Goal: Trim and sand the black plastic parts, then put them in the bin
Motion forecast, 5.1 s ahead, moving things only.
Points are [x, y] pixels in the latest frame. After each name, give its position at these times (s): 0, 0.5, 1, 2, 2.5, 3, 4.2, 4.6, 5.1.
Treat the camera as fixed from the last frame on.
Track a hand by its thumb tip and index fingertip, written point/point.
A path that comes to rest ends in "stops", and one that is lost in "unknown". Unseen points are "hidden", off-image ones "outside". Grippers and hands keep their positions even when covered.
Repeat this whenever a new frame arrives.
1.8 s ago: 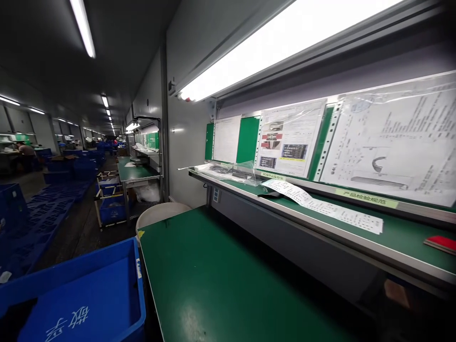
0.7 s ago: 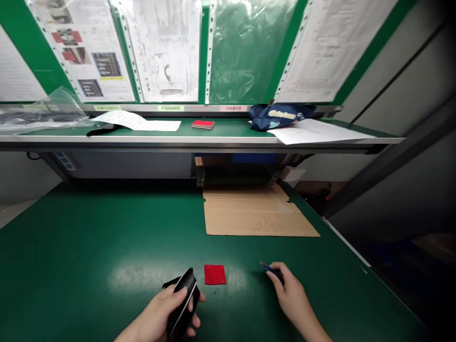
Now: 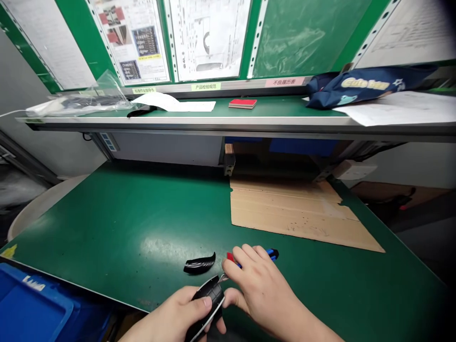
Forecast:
stack of long curved black plastic parts: [205, 308] [212, 313] [209, 312] [205, 309] [206, 305] [212, 309] outside [262, 340] [251, 316]
blue craft knife: [251, 265] [256, 272] [256, 280] [252, 282] [252, 282] hidden outside outside [307, 315]
left hand: [213, 295]/[223, 319] [223, 296]/[229, 313] unknown
right hand: [218, 287]/[233, 279] [222, 287]/[240, 288] [223, 309]/[239, 302] [217, 309]/[228, 290] [216, 298]/[231, 294] [219, 315]/[229, 318] outside outside [262, 319]/[273, 319]

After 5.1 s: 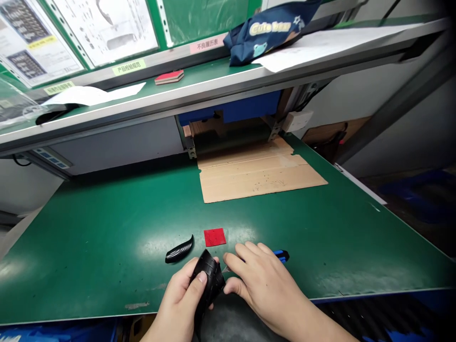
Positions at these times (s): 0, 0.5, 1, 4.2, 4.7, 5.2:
stack of long curved black plastic parts: [207, 283] [209, 284] [215, 289] [194, 256] [151, 263] [156, 271]
blue craft knife: [258, 261] [255, 263] [243, 283] [228, 300] [205, 267] [216, 253]
left hand: [207, 269]/[216, 259] [210, 272]/[219, 263] [217, 281]/[228, 273] [195, 270]/[203, 263] [151, 269]/[157, 249] [157, 284]/[161, 257]
right hand: [221, 280]/[233, 275] [220, 278]/[231, 279] [225, 292]/[240, 296] [194, 301]/[197, 276] [179, 278]/[191, 266] [193, 283]/[191, 263]

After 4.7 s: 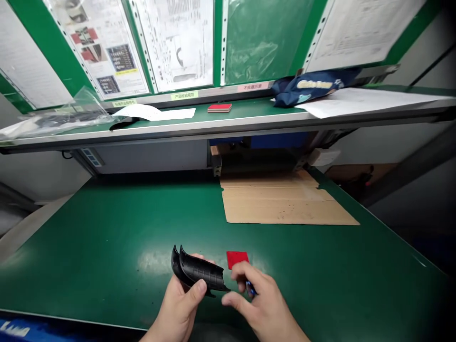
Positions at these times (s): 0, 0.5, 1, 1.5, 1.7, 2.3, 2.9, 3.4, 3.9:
stack of long curved black plastic parts: [198, 273] [210, 280] [209, 275] [208, 278] [209, 279] [206, 273] stops
blue craft knife: [250, 289] [261, 276] [257, 271] [255, 278] [253, 278] [246, 277] [248, 268] [248, 268] [250, 274]
left hand: [201, 278]/[200, 260] [216, 293]/[211, 267] [213, 285]/[210, 263] [214, 290]/[210, 267] [215, 291]/[211, 268] [204, 278]/[204, 259] [198, 271]/[198, 250] [201, 276]/[200, 259] [204, 277]/[201, 259]
right hand: [223, 294]/[233, 285] [239, 303]/[233, 281] [231, 285]/[241, 289] [230, 291]/[244, 303] [238, 298]/[247, 308] [238, 284]/[239, 286] [211, 284]/[220, 276] [211, 284]/[224, 285] [212, 295]/[223, 288]

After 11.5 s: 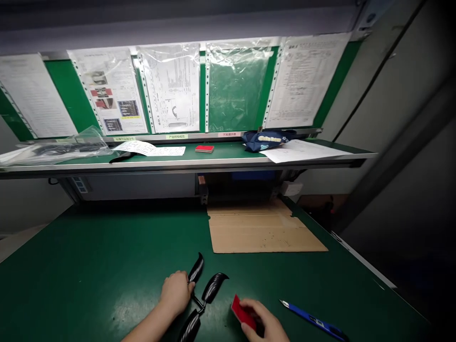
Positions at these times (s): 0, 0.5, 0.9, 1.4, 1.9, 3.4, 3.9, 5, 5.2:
red sanding pad: hidden [250, 297] [237, 283] [226, 285] [226, 286] [221, 279] [219, 288] [232, 280] [232, 272]
black plastic parts joined on a sprue: [199, 305] [165, 277] [180, 288] [193, 293] [193, 292] [194, 304] [196, 305] [200, 299] [201, 302]
left hand: [193, 282]/[189, 284] [172, 260]/[184, 259] [187, 275]/[193, 289] [205, 289]/[205, 320] [206, 293]/[201, 323] [205, 285]/[210, 303] [205, 286]/[210, 307] [210, 283]/[212, 293] [210, 285]/[211, 296]

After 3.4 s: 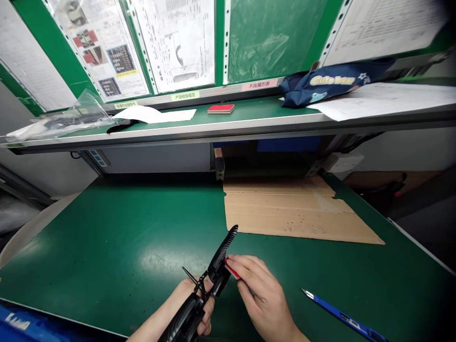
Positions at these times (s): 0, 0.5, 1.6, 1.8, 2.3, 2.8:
red sanding pad: [232, 270] [229, 280] [246, 275] [247, 267] hidden hidden
black plastic parts joined on a sprue: [199, 288] [202, 290] [206, 287] [207, 289] [196, 296] [238, 287]
left hand: [213, 272]/[219, 289] [213, 273]/[218, 292] [218, 273]/[221, 280] [219, 274]/[219, 284] [203, 264]/[204, 243] [238, 290]/[227, 279]
right hand: [242, 277]/[228, 264] [237, 287]/[223, 274] [249, 283]/[241, 275] [250, 277]/[241, 267] [249, 280]/[242, 274] [237, 290]/[233, 286]

